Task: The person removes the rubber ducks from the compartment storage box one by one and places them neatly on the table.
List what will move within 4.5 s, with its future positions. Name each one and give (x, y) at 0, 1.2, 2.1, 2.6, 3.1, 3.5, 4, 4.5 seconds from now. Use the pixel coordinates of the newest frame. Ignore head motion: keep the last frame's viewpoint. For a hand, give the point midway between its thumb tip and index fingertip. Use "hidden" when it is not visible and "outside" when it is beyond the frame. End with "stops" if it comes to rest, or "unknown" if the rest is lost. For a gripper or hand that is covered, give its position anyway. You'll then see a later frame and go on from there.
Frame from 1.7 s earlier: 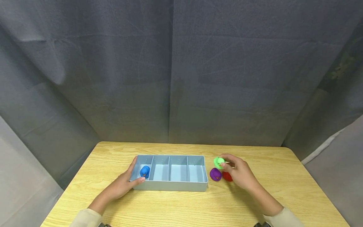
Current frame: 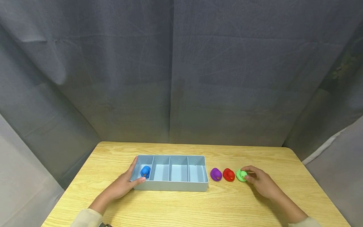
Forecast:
right hand: (246, 172) (244, 165) (223, 166) (204, 167) (191, 168) (180, 167) (169, 166) (159, 167)

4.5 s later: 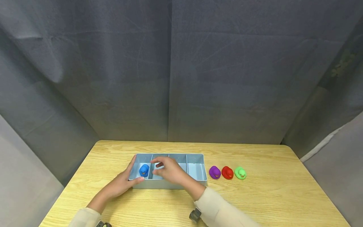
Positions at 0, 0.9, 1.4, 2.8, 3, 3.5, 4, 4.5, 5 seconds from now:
blue rubber duck: (144, 170) (144, 170) (144, 170) (143, 170) (143, 169) (143, 167) (144, 162) (150, 159) (158, 158)
right hand: (158, 165) (149, 165) (148, 167) (149, 165) (149, 163) (150, 160) (151, 156) (156, 154) (162, 152)

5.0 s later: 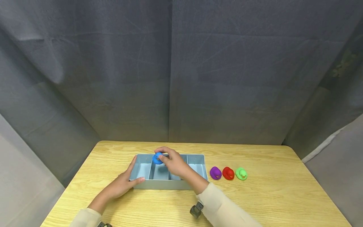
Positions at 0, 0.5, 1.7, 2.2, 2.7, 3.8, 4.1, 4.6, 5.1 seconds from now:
blue rubber duck: (158, 158) (168, 156) (189, 160) (198, 160) (210, 163) (243, 167) (250, 168) (253, 172) (253, 174)
right hand: (163, 153) (171, 151) (191, 157) (201, 157) (212, 159) (245, 162) (252, 163) (255, 167) (255, 170)

